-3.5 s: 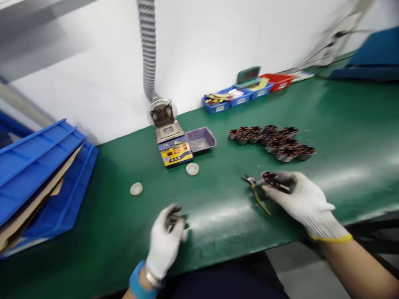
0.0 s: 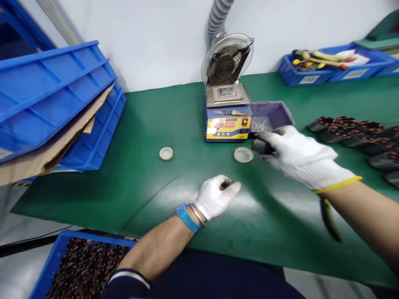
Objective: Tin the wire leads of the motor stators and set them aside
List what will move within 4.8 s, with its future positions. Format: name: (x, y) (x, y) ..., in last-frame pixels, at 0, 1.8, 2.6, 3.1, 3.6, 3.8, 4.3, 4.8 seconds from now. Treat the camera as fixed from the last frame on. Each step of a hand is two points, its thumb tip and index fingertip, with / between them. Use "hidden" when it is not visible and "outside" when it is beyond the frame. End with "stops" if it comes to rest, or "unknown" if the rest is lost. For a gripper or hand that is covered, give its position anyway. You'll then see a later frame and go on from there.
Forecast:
copper-wound motor stator: (263, 146) (228, 143) (195, 162) stops
copper-wound motor stator: hidden hidden outside (262, 200) (228, 183) (221, 179) (227, 181) (236, 196)
larger white flux dish: (243, 154) (243, 154) (243, 154) (243, 154) (250, 158) (253, 159) (243, 162) (243, 162)
left hand: (240, 183)/(230, 192) (257, 214)/(250, 196) (238, 193)/(234, 179) (251, 185)/(256, 192) (225, 162)/(223, 163) (216, 163)/(221, 167) (217, 170)/(225, 172) (219, 175)/(226, 180)
right hand: (257, 149)/(257, 138) (220, 158)/(220, 145) (393, 171)/outside (280, 208)/(276, 202) unknown

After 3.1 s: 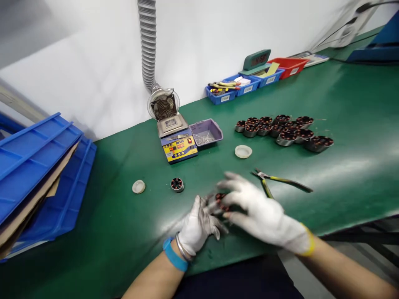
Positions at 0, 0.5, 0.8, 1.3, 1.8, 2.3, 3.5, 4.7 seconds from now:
copper-wound motor stator: (217, 204) (193, 199) (185, 198) (189, 198) (191, 210) (197, 220) (216, 206) (223, 212)
larger white flux dish: (243, 151) (220, 164) (209, 170) (196, 176) stops
left hand: (202, 195)/(214, 199) (182, 182)/(186, 181) (177, 185)/(183, 186) (180, 190)/(186, 190) (176, 196)/(182, 198) (183, 188)/(193, 206) unknown

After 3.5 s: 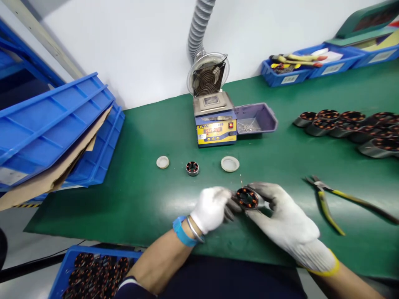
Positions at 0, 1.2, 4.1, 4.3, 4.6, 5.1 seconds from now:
copper-wound motor stator: (247, 199) (260, 208) hidden (226, 145) (222, 186) (196, 170)
right hand: (247, 204)/(249, 189) (262, 211)/(258, 197) unknown

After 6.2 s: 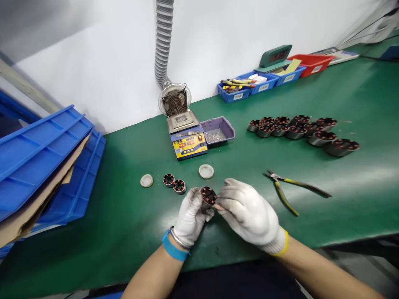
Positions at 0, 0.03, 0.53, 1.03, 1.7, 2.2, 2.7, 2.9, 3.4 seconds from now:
copper-wound motor stator: (208, 198) (207, 197) (202, 194) (212, 209) (212, 212) (208, 218) (213, 212) (219, 218) (231, 207)
left hand: (203, 194)/(203, 195) (202, 194)/(200, 194) (199, 198)/(194, 188) (204, 210)/(206, 194) (177, 184)/(186, 205) (185, 187)/(193, 204) (203, 196)/(222, 203) (211, 199)/(221, 216) (209, 210)/(208, 203)
right hand: (221, 205)/(218, 206) (224, 203)/(222, 205) (216, 208)/(212, 189) (210, 193)/(206, 195) (211, 202)/(218, 207) (214, 207)/(219, 215) (239, 202)/(232, 190) (222, 219)/(210, 201) (226, 211)/(227, 202)

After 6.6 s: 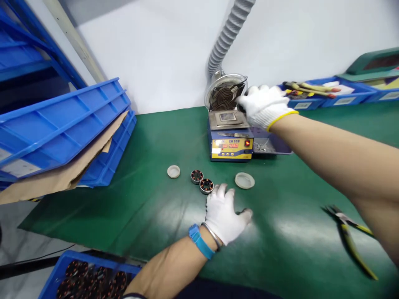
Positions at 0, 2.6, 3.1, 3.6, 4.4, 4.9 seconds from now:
copper-wound motor stator: (244, 104) (208, 195) stops
copper-wound motor stator: hidden outside (250, 221) (245, 215) (261, 238) (267, 241)
left hand: (251, 213)/(235, 192) (267, 233)/(260, 215) (237, 199)/(247, 215) (239, 202)/(238, 203) (230, 188)/(244, 214) (257, 213)/(286, 242)
right hand: (238, 105)/(244, 102) (398, 207)/outside (286, 273)/(264, 267) (256, 234)/(256, 231) (286, 230)/(284, 242) (291, 241)/(290, 247)

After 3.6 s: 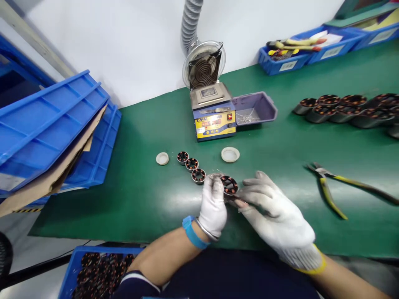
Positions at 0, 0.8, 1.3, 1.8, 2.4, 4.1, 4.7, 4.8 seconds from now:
copper-wound motor stator: (228, 187) (236, 204) (241, 206) (241, 198) (260, 159) (214, 66) (210, 84) (214, 70)
left hand: (221, 176)/(223, 177) (209, 164)/(226, 186) (231, 182)/(262, 204) (231, 177)/(247, 198) (224, 171)/(223, 186) (243, 194)/(235, 178) (247, 198)/(231, 185) (246, 198)/(231, 185)
right hand: (238, 202)/(238, 200) (252, 192)/(252, 203) (253, 201)/(257, 206) (254, 204)/(242, 178) (255, 168)/(256, 149) (206, 72)/(219, 72) (201, 77)/(218, 80) (203, 77)/(220, 80)

